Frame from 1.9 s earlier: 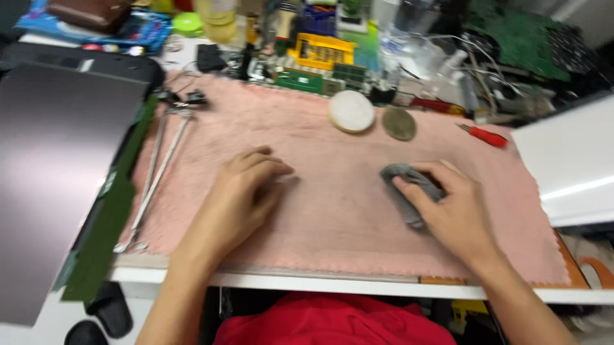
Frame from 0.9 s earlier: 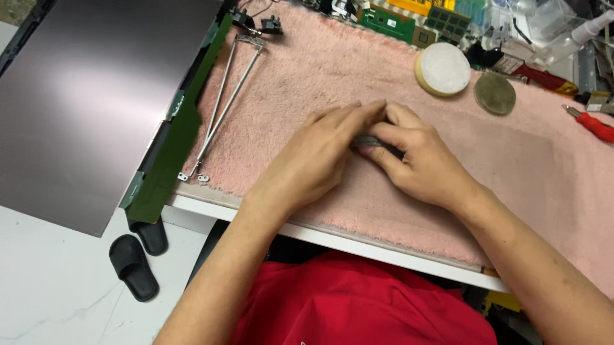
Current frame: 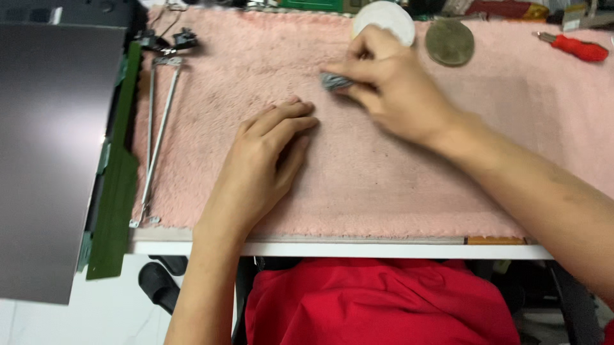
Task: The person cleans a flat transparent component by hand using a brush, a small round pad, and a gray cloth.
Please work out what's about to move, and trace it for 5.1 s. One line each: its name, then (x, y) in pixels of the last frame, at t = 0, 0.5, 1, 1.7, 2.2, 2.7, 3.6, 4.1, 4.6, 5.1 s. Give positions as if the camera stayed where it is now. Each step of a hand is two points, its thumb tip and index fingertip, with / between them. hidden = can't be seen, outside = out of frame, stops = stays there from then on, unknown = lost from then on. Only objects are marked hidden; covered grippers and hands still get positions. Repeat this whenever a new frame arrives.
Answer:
gray folded cloth: (338, 81) (345, 190) (384, 82) (445, 163) (445, 177) (499, 79) (531, 173) (364, 147) (298, 196) (320, 187)
left hand: (305, 139)/(319, 122) (309, 134)/(322, 122) (332, 150)/(331, 121) (326, 153)/(327, 120) (328, 154)/(329, 121) (324, 153)/(327, 121) (315, 151)/(324, 128) unknown
right hand: (341, 91)/(319, 68) (362, 196)/(331, 188) (389, 104)/(370, 77) (434, 170)/(430, 160) (453, 189)/(426, 174) (501, 89)/(487, 66) (541, 161)/(523, 145) (353, 152)/(345, 123) (296, 181)/(288, 162) (298, 167)/(329, 164)

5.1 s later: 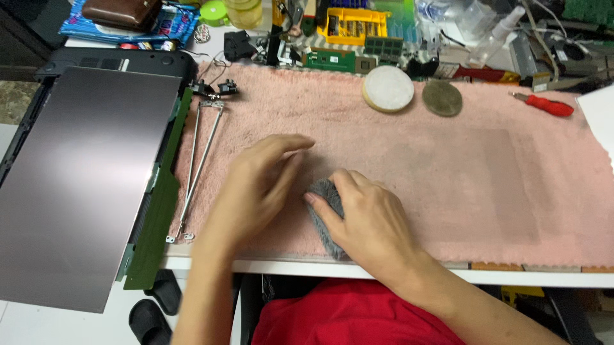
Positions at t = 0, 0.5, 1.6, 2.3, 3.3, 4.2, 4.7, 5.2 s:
gray folded cloth: (328, 217) (424, 207) (432, 180) (329, 154) (595, 162) (591, 158) stops
transparent plastic sheet: (417, 184) (417, 184) (417, 184) (417, 184) (417, 184) (420, 183) (420, 192) (430, 172)
left hand: (299, 160)/(312, 148) (326, 182)/(331, 163) (337, 254)/(323, 138) (343, 252)/(315, 151) (320, 229)/(306, 136) (313, 163)/(324, 144) (295, 159)/(299, 138) (295, 163)/(299, 139)
right hand: (309, 197)/(336, 196) (413, 187)/(440, 189) (420, 160)/(437, 160) (314, 131)/(325, 131) (603, 137)/outside (553, 157)/(536, 135) (568, 166)/(527, 141) (579, 183)/(549, 153)

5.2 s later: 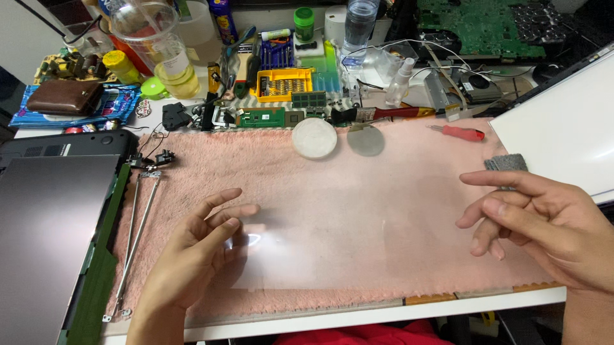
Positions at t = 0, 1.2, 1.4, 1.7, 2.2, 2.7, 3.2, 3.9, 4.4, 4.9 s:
transparent plastic sheet: (360, 211) (355, 222) stops
round white and yellow pad: (314, 138) (307, 140) (272, 184) (271, 189) (267, 188) (276, 192) (277, 214) (287, 239) (269, 258) (306, 234)
left hand: (233, 220)/(239, 194) (245, 216)/(232, 197) (260, 231)/(238, 201) (261, 229)/(231, 193) (262, 230)/(231, 184) (258, 232)/(246, 186) (238, 227)/(257, 197) (248, 216)/(261, 199) (258, 224)/(260, 198) (267, 231)/(261, 198)
right hand: (490, 206)/(464, 179) (298, 156)/(299, 118) (275, 210)/(263, 178) (267, 211)/(267, 191) (265, 213)/(251, 194) (274, 212)/(264, 199) (283, 235)/(270, 226) (300, 267)/(281, 262) (276, 292)/(262, 282) (315, 261)/(299, 250)

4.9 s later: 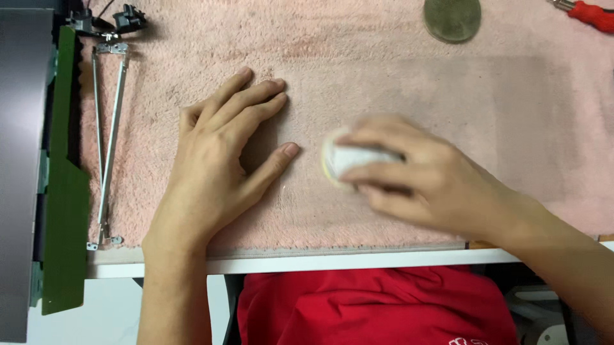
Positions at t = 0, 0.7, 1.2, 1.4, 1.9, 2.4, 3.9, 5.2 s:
round white and yellow pad: (354, 159) (323, 109) (352, 94) (336, 120) (382, 80) (397, 125) (416, 191) (431, 125)
left hand: (296, 149)/(287, 100) (290, 150)/(283, 93) (294, 151)/(283, 95) (293, 151)/(284, 95) (293, 150)/(286, 96) (297, 154)/(286, 97) (292, 157)/(289, 101) (278, 158)/(284, 107)
right hand: (360, 194)/(342, 179) (328, 142)/(308, 136) (363, 125)/(345, 117) (347, 151)/(324, 146) (382, 115)/(362, 106) (412, 161)/(389, 147) (427, 229)/(405, 216) (436, 158)/(411, 140)

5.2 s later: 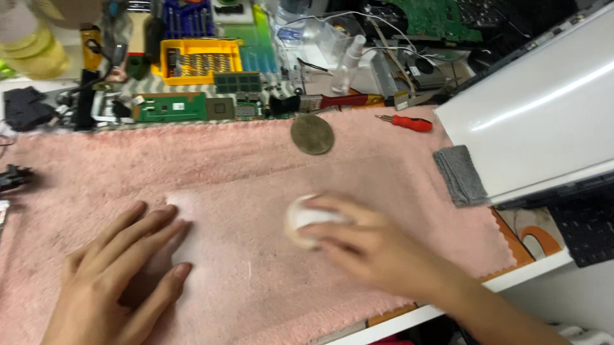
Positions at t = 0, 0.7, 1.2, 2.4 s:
round white and yellow pad: (313, 221) (336, 181) (361, 217) (384, 243)
left hand: (182, 275)/(185, 225) (280, 292)/(274, 247) (274, 290)/(272, 250) (277, 282)/(269, 246)
right hand: (323, 248)/(299, 237) (337, 204)/(320, 182) (365, 237)/(352, 223) (390, 268)/(379, 260)

